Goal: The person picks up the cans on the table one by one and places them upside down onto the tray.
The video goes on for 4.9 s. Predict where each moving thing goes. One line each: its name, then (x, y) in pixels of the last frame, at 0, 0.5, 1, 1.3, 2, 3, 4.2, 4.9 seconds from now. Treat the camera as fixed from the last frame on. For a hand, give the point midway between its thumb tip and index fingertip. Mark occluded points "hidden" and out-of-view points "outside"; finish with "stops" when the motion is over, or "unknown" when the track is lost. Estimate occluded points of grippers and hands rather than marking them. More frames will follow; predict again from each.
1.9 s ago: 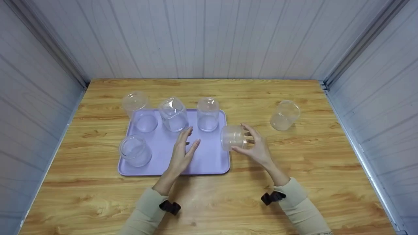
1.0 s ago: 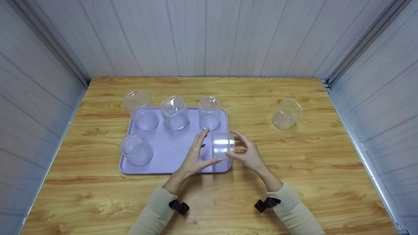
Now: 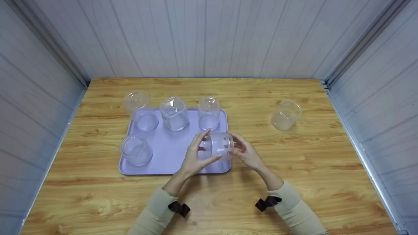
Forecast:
short clear plastic jar: (219, 146) (208, 147) (199, 149) (194, 149) (183, 150) (177, 149) stops
tall clear plastic jar: (287, 115) (287, 115) (287, 115) (287, 115) (287, 115) (287, 114) (287, 115) (278, 116)
left hand: (212, 141) (207, 141) (199, 141) (195, 142) (187, 144) (181, 146) (181, 147) (186, 139)
right hand: (225, 140) (231, 136) (243, 125) (251, 118) (266, 104) (280, 104) (282, 104) (277, 105)

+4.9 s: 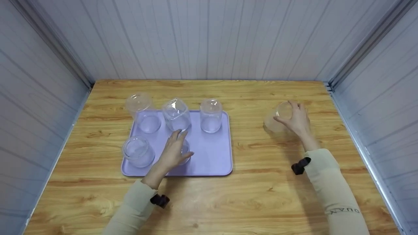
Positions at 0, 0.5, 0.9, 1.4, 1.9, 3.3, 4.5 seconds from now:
tall clear plastic jar: (280, 119) (272, 124) (267, 132) (258, 137) (244, 144) (228, 152) (214, 149)
left hand: (188, 141) (193, 140) (199, 139) (205, 140) (211, 141) (219, 150) (218, 147)
right hand: (280, 107) (274, 114) (271, 123) (264, 128) (254, 135) (239, 143) (242, 147)

